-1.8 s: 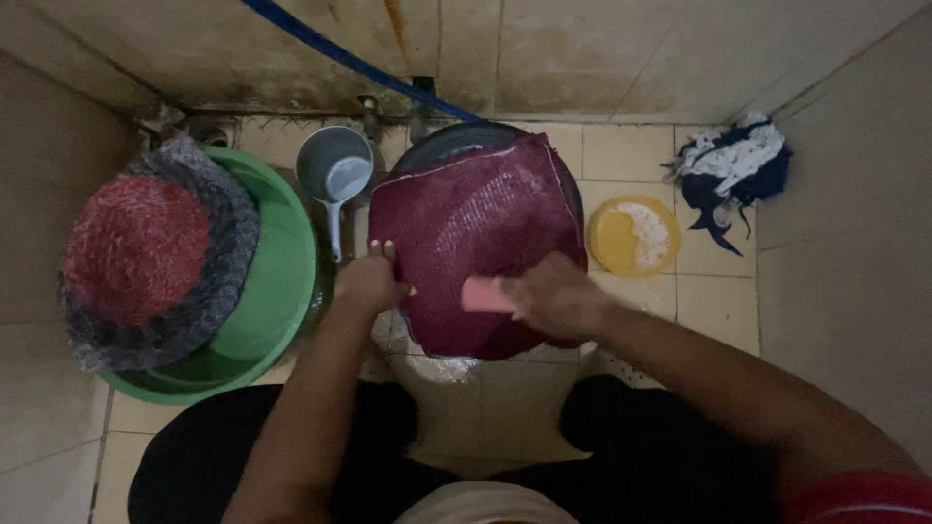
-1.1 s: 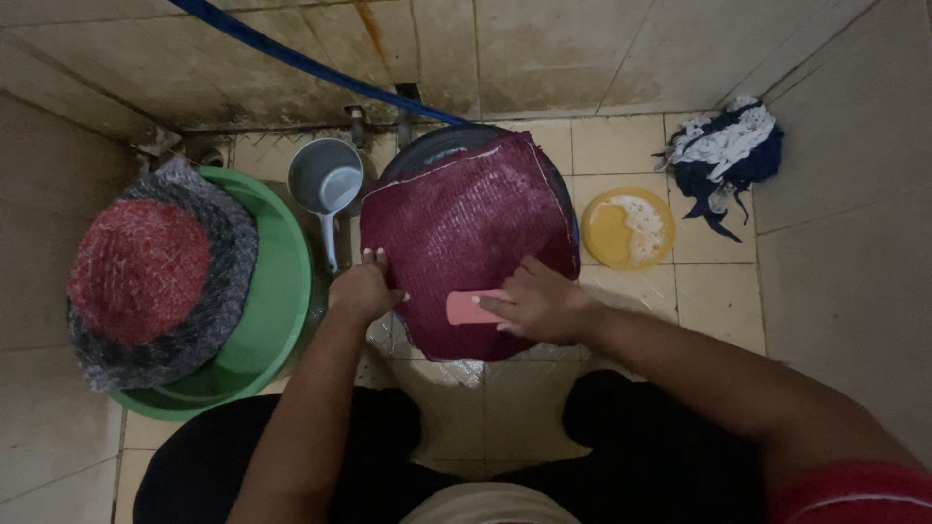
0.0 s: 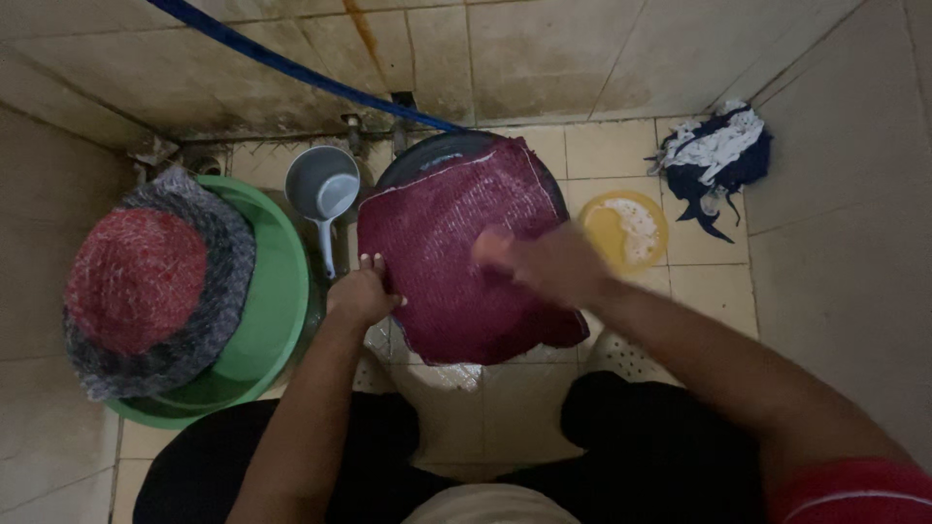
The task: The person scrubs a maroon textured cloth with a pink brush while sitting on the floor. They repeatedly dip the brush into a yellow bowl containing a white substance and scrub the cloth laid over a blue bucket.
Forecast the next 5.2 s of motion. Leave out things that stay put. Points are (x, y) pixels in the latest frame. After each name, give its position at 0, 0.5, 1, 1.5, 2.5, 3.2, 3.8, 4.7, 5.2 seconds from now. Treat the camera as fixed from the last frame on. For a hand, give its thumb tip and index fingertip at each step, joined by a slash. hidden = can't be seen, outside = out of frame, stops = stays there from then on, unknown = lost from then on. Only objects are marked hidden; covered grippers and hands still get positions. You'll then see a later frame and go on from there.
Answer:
pink scrub brush with purple bristles: (498, 252) (540, 208) (550, 205) (541, 236) (547, 283) (544, 203) (471, 237) (517, 183) (464, 242)
maroon textured cloth: (466, 253) (468, 252) (469, 251) (465, 259) (481, 256) (456, 247) (457, 229) stops
left hand: (402, 302)/(376, 251) (405, 302)/(378, 249) (405, 300)/(378, 249) (401, 304)/(374, 254) (404, 209)/(400, 201) (324, 159)/(302, 154) (424, 287)/(383, 228) (431, 298)/(381, 234) (431, 300)/(380, 236)
right hand: (520, 273)/(512, 258) (552, 239)/(556, 210) (554, 238)/(549, 201) (564, 268)/(552, 227) (570, 294)/(568, 291) (579, 221)/(558, 207) (478, 261)/(490, 247) (527, 198)/(537, 195) (482, 262)/(478, 252)

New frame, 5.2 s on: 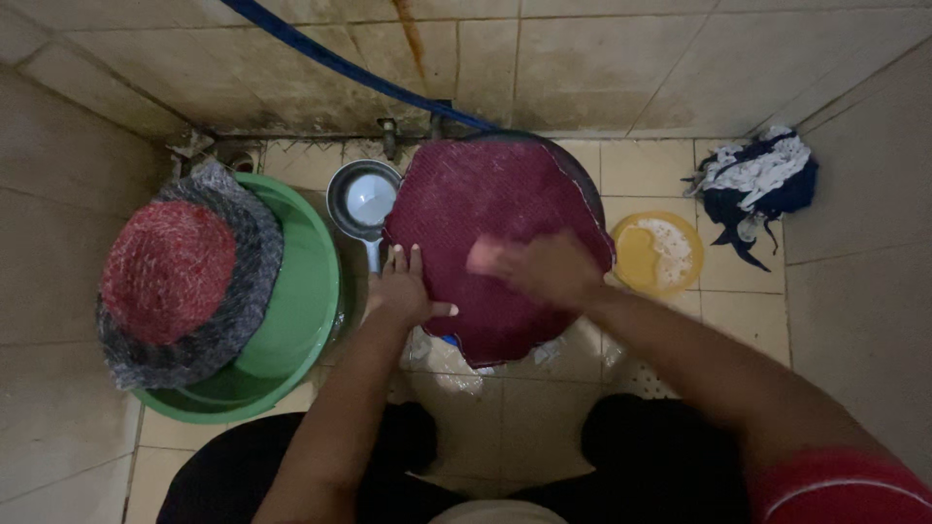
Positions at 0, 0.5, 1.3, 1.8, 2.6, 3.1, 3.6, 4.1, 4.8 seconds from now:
pink scrub brush with purple bristles: (495, 258) (484, 305) (571, 210) (495, 286) (585, 187) (512, 240) (486, 331) (509, 290) (517, 279)
right hand: (513, 280)/(509, 269) (495, 321)/(494, 305) (577, 243)/(566, 209) (514, 298)/(498, 275) (575, 220)/(592, 195) (527, 267)/(532, 254) (497, 362)/(476, 321) (520, 303)/(511, 288) (528, 307)/(529, 284)

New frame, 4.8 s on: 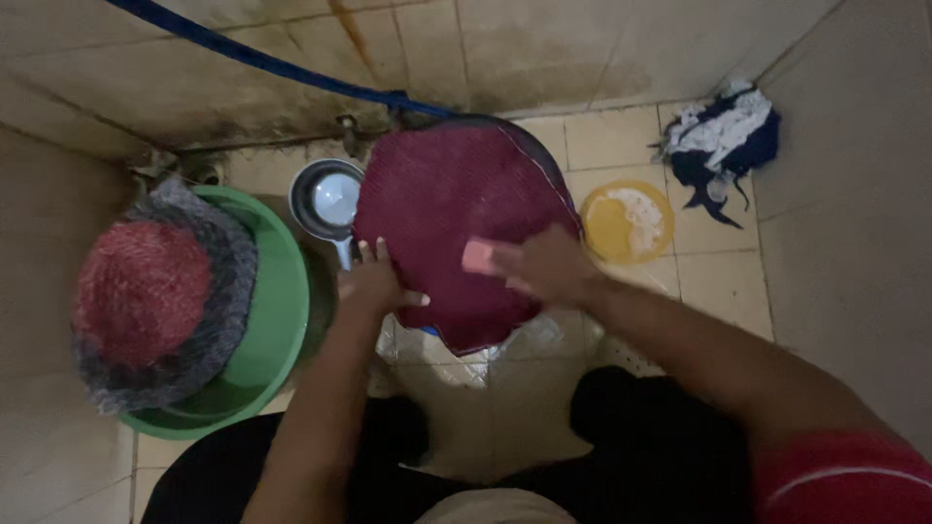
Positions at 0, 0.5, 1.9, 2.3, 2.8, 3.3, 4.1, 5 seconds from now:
pink scrub brush with purple bristles: (491, 259) (646, 211) (531, 231) (541, 157) (507, 158) (477, 165) (521, 201) (502, 265)
left hand: (427, 307)/(374, 236) (461, 272)/(415, 211) (436, 305)/(389, 245) (439, 304)/(392, 243) (443, 302)/(395, 244) (443, 303)/(394, 245) (437, 305)/(388, 244) (436, 306)/(389, 243)
right hand: (505, 286)/(503, 262) (642, 205)/(662, 200) (552, 240)/(519, 227) (545, 191)/(549, 162) (520, 185)/(523, 164) (491, 190)/(497, 178) (534, 230)/(520, 208) (526, 274)/(513, 257)

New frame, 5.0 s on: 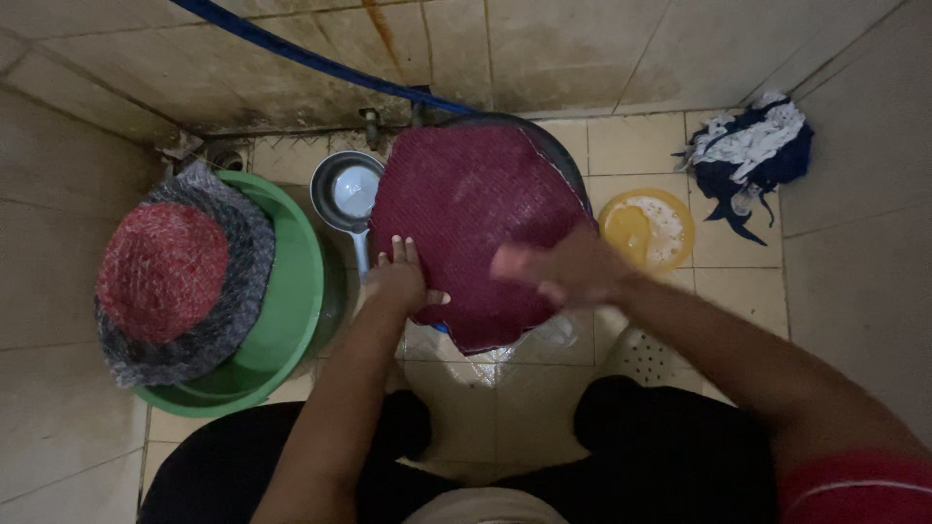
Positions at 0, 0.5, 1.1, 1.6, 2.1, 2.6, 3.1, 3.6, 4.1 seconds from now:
pink scrub brush with purple bristles: (517, 265) (487, 324) (498, 308) (524, 242) (529, 196) (530, 170) (468, 249) (482, 292) (527, 254)
right hand: (540, 276)/(529, 257) (501, 340)/(473, 310) (511, 306)/(507, 300) (547, 268)/(542, 238) (542, 227)/(544, 191) (543, 191)/(553, 180) (493, 260)/(489, 245) (495, 292)/(491, 281) (545, 275)/(544, 252)

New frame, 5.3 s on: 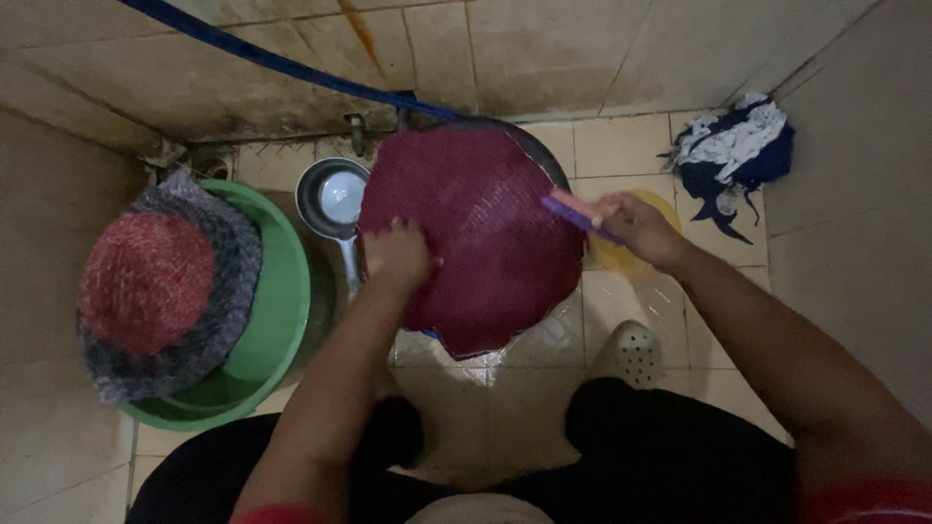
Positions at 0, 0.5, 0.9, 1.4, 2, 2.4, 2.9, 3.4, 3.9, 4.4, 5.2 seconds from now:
pink scrub brush with purple bristles: (578, 214) (562, 271) (571, 236) (523, 166) (505, 183) (549, 165) (501, 260) (484, 295) (624, 161) (640, 234) (610, 208)
maroon textured cloth: (470, 237) (471, 240) (487, 249) (477, 235) (467, 229) (472, 228) (472, 230) (474, 229) (470, 228) (481, 219) (474, 228)
left hand: (443, 260)/(410, 218) (453, 184)/(454, 159) (422, 179)/(407, 161) (411, 201)/(386, 163) (451, 299)/(405, 246) (453, 297)/(407, 246) (449, 297)/(406, 245) (450, 295)/(405, 242) (450, 295)/(405, 243) (534, 276)/(507, 224) (489, 270)/(456, 221)
right hand: (593, 217)/(596, 199) (586, 281)/(577, 271) (600, 241)/(587, 234) (538, 190)/(553, 166) (518, 207)/(530, 193) (564, 199)/(570, 179) (524, 272)/(539, 274) (510, 310)/(500, 289) (633, 187)/(646, 173) (635, 240)/(630, 236) (636, 202)/(617, 205)

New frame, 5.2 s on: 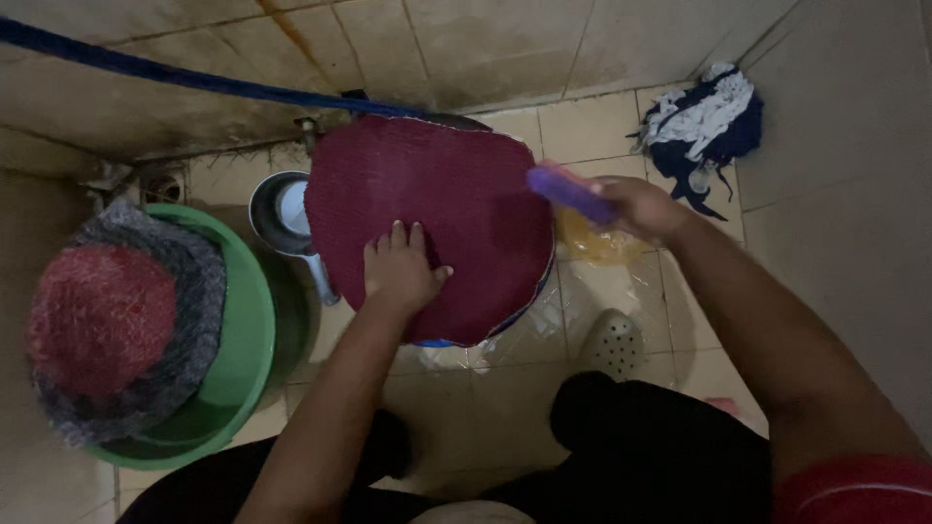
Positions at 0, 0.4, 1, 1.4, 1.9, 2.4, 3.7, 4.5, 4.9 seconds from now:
pink scrub brush with purple bristles: (569, 194) (471, 207) (487, 144) (429, 225) (423, 245) (448, 272) (601, 208) (607, 214) (620, 216)
maroon textured cloth: (431, 227) (415, 223) (415, 220) (414, 217) (417, 217) stops
left hand: (450, 269)/(412, 221) (418, 294)/(368, 239) (420, 300)/(368, 243) (420, 303)/(366, 241) (421, 305)/(368, 244) (420, 308)/(368, 244) (559, 232)/(553, 196) (569, 203)/(564, 178) (568, 199)/(567, 167)
right hand: (594, 185)/(577, 189) (485, 221)/(493, 226) (495, 162)/(515, 160) (452, 230)/(459, 225) (446, 256)/(451, 251) (475, 285)/(452, 274) (612, 235)/(620, 211) (629, 231)/(627, 216) (649, 235)/(647, 224)

